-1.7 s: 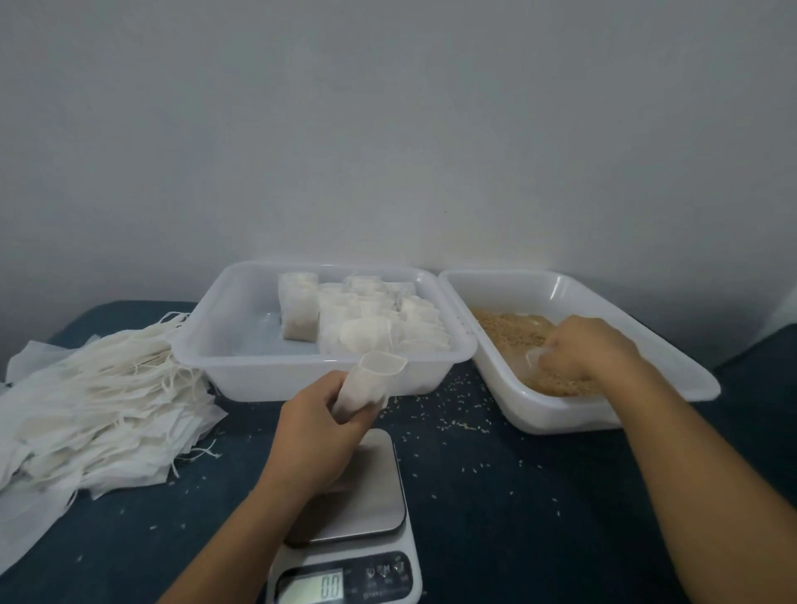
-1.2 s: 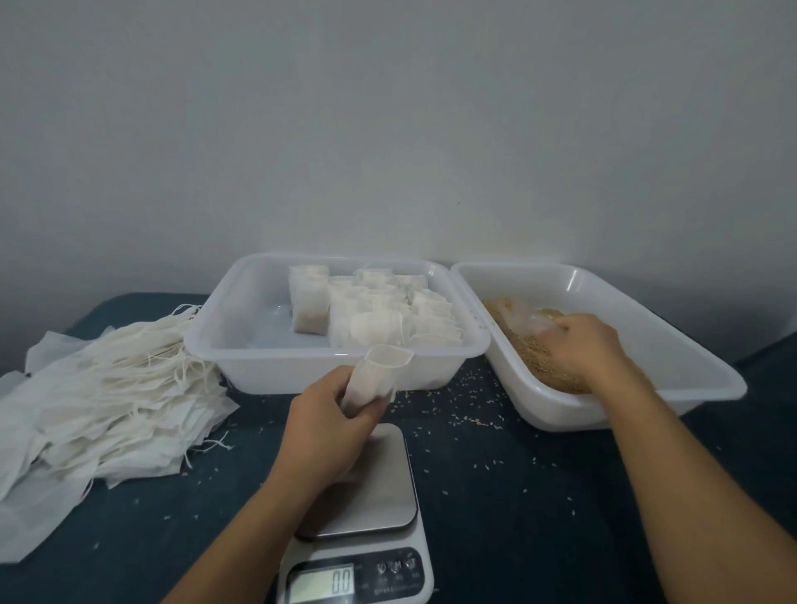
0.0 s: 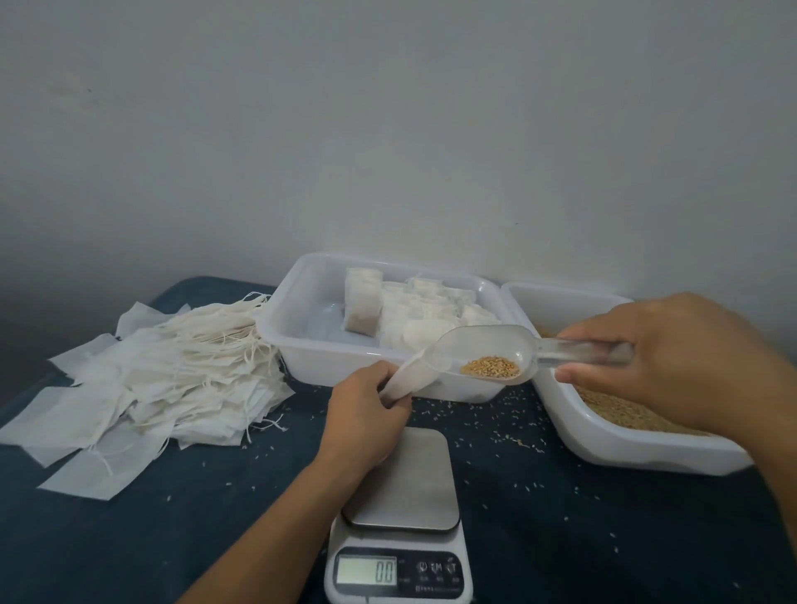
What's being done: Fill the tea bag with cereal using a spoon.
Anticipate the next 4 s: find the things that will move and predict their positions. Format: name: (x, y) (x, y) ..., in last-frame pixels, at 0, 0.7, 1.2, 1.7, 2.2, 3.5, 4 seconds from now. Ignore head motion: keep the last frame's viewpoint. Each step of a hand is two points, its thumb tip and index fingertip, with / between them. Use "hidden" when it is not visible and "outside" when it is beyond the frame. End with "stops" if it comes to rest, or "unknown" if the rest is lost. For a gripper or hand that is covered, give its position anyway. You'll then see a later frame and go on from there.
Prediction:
clear plastic scoop: (504, 354) (502, 354) (510, 343) (465, 290) (490, 291) (432, 334) (408, 359)
white drawstring tea bag: (408, 380) (409, 380) (412, 365) (431, 376) (440, 379) (412, 421) (409, 449)
left hand: (404, 393)/(406, 389) (404, 394)/(407, 389) (421, 381)/(411, 383) (448, 403)/(444, 379) (422, 369)/(435, 377) (385, 409)/(396, 391) (378, 438)/(387, 425)
right hand: (557, 370)/(552, 349) (551, 367)/(547, 344) (555, 378)/(551, 375) (446, 360)/(464, 362) (462, 357)/(490, 367) (441, 411)/(461, 417) (429, 432)/(453, 436)

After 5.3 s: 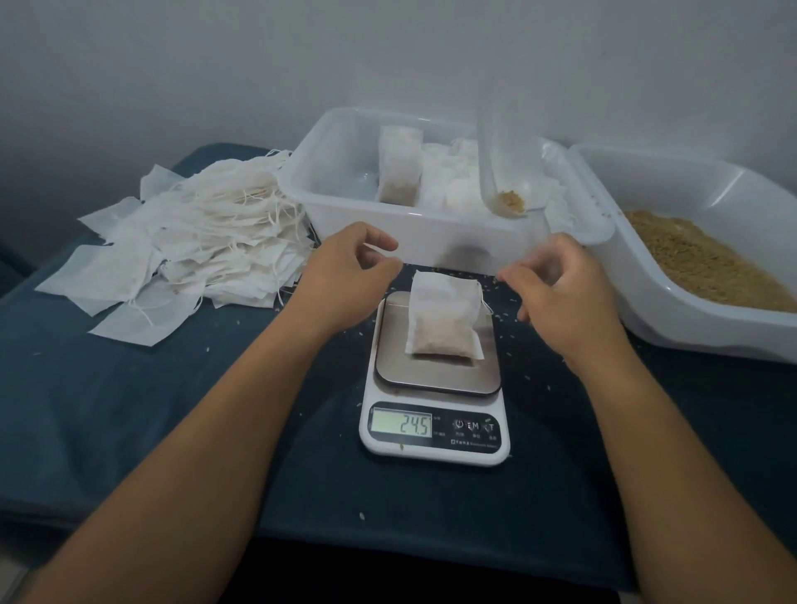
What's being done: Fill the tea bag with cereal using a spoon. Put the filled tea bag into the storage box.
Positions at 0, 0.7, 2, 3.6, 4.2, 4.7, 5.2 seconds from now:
clear plastic scoop: (512, 177) (490, 184) (611, 127) hidden hidden hidden hidden
white drawstring tea bag: (445, 318) (447, 309) (406, 174) (400, 183) stops
left hand: (392, 256)/(393, 246) (442, 280)/(438, 253) (402, 139)/(398, 147) (230, 214)/(226, 193) (251, 270)/(248, 252) (205, 271)/(214, 249) (162, 294)/(146, 279)
right hand: (504, 266)/(520, 272) (481, 274)/(512, 284) (574, 208)/(575, 206) unknown

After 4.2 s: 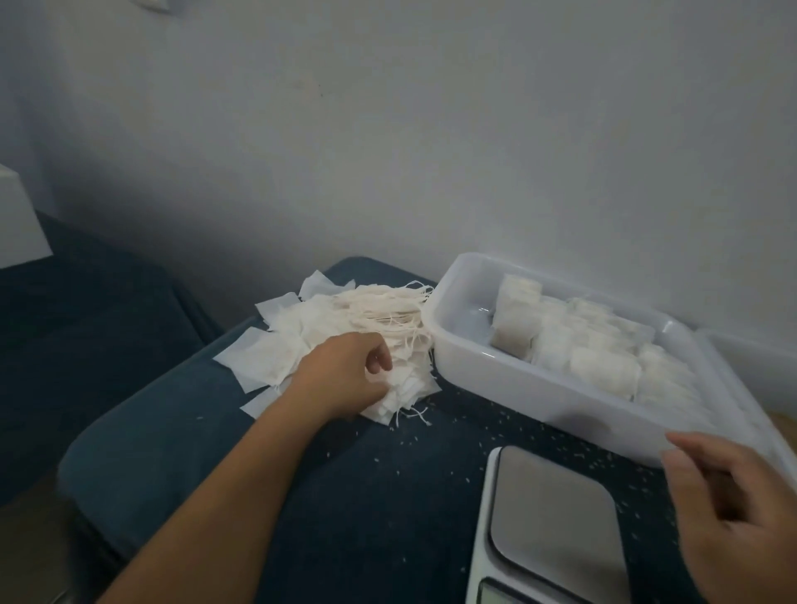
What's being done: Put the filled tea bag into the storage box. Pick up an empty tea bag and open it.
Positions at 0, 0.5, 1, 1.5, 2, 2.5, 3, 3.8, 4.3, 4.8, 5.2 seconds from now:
white drawstring tea bag: (263, 403) (263, 403) (263, 403) (321, 402) (657, 409) (667, 474) (668, 464) (654, 462) (664, 467) (670, 474) (702, 487)
left hand: (381, 385)/(385, 370) (342, 375)/(357, 359) (308, 390)/(302, 375) (310, 411)/(316, 409) (555, 389)/(555, 366) (641, 461)/(628, 423) (615, 441)/(590, 448) (621, 449)/(642, 459) (615, 474)/(629, 437) (610, 478)/(630, 442) (636, 509)/(669, 476)
right hand: (677, 458)/(666, 442) (654, 458)/(641, 447) (656, 456)/(646, 441) (668, 454)/(652, 442) (712, 452)/(618, 423) (643, 463)/(638, 473) (650, 459)/(664, 432) (631, 462)/(633, 454) (661, 480)/(659, 478) (649, 486)/(659, 503) (665, 494)/(697, 527)

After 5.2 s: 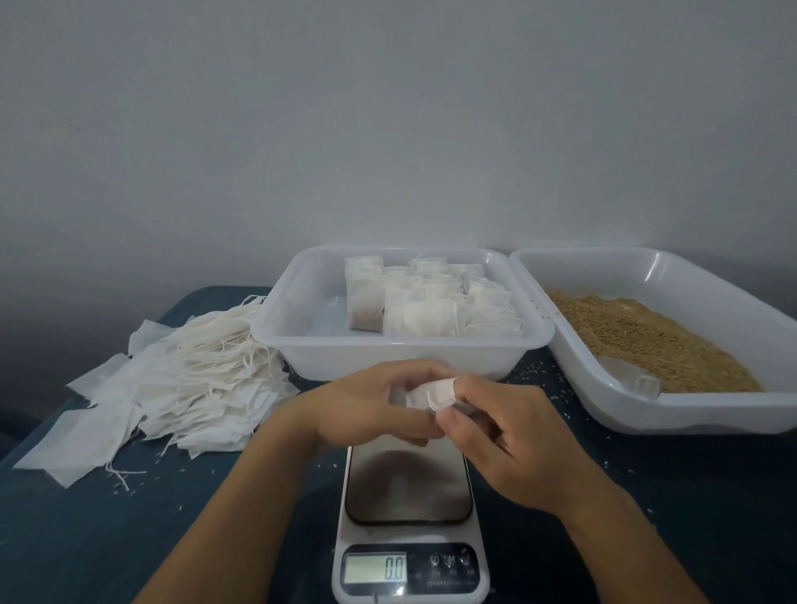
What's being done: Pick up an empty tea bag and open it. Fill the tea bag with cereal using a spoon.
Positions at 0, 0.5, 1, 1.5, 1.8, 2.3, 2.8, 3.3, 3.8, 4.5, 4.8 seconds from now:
clear plastic scoop: (628, 377) (628, 377) (637, 377) (643, 377) (631, 356) (590, 323) (598, 272) (512, 341) (498, 365) (492, 361) (484, 353)
white drawstring tea bag: (427, 396) (435, 406) (422, 380) (423, 377) (424, 377) (426, 382) (427, 381) (403, 369) (417, 382) stops
left hand: (442, 428)/(464, 389) (453, 439)/(460, 420) (449, 409)/(435, 384) (451, 394)/(434, 378) (451, 392)/(447, 363) (453, 399)/(441, 387) (450, 396)/(439, 387) (419, 383)/(409, 378) (435, 397)/(418, 386) (438, 401)/(420, 384) (436, 398)/(422, 377)
right hand: (443, 408)/(462, 425) (442, 404)/(465, 433) (581, 285)/(577, 289) (605, 363)/(626, 374) (652, 341)/(678, 348) (581, 321)/(601, 341) (624, 281)/(620, 297) (586, 357)/(574, 333) (562, 373)/(552, 354) (551, 364)/(540, 346) (542, 357)/(530, 336)

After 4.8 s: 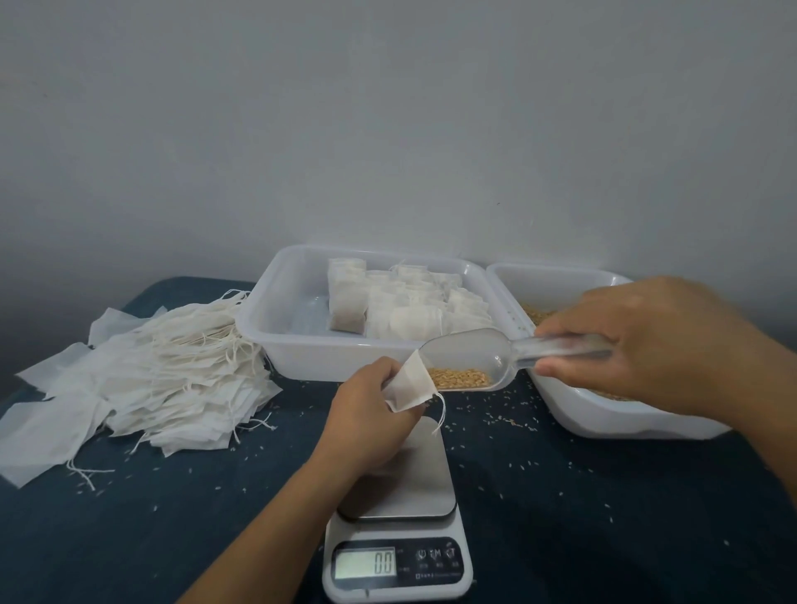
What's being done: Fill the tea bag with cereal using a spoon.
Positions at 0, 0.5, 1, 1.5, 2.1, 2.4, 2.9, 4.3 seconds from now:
clear plastic scoop: (483, 359) (471, 327) (495, 266) (432, 290) (472, 278) (459, 286) (436, 307) (452, 304)
white drawstring tea bag: (408, 384) (403, 375) (404, 365) (414, 393) (434, 371) (430, 373) (418, 412) (397, 437)
left hand: (425, 400)/(412, 379) (421, 390)/(412, 381) (437, 380)/(442, 361) (442, 380)/(467, 375) (433, 370)/(446, 361) (429, 372)/(440, 370) (402, 405)/(407, 401) (346, 358)/(345, 365)
right hand: (540, 365)/(525, 345) (543, 333)/(546, 312) (509, 355)/(521, 341) (437, 377)/(456, 365) (454, 359)/(472, 353) (452, 362)/(466, 357) (440, 387)/(447, 380) (459, 357)/(470, 361)

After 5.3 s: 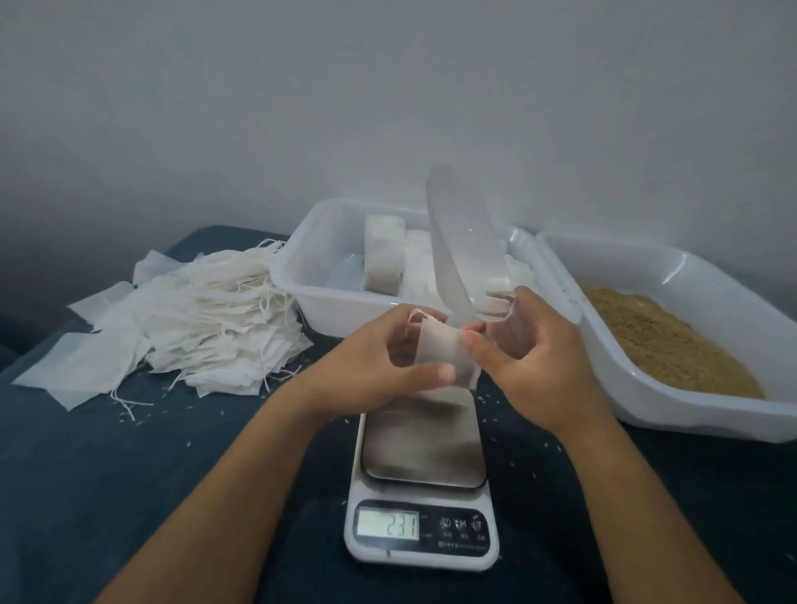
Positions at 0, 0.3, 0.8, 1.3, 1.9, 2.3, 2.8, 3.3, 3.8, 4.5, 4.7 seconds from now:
clear plastic scoop: (468, 268) (475, 253) (445, 274) (474, 263) (501, 251) (510, 253) (513, 266) (496, 271) (498, 278) (457, 311) (457, 311)
white drawstring tea bag: (446, 355) (451, 354) (451, 357) (460, 346) (462, 349) (459, 365) (454, 339) (454, 346) (456, 355) (456, 375) (460, 377)
left hand: (454, 374)/(447, 328) (472, 378)/(466, 361) (464, 382)/(455, 376) (470, 367)/(470, 358) (478, 370)/(482, 350) (470, 346)/(471, 370) (467, 345)/(469, 338) (461, 351)/(468, 351) (469, 355)/(469, 356) (483, 368)/(476, 379) (483, 368)/(475, 375)
right hand: (462, 331)/(490, 331) (470, 322)/(492, 313) (467, 338)/(493, 333) (484, 340)/(511, 336) (495, 328)/(530, 332) (485, 328)/(507, 329) (495, 340)/(517, 332) (491, 342)/(513, 334) (494, 344)/(514, 341) (476, 375)/(495, 362) (479, 370)/(484, 360)

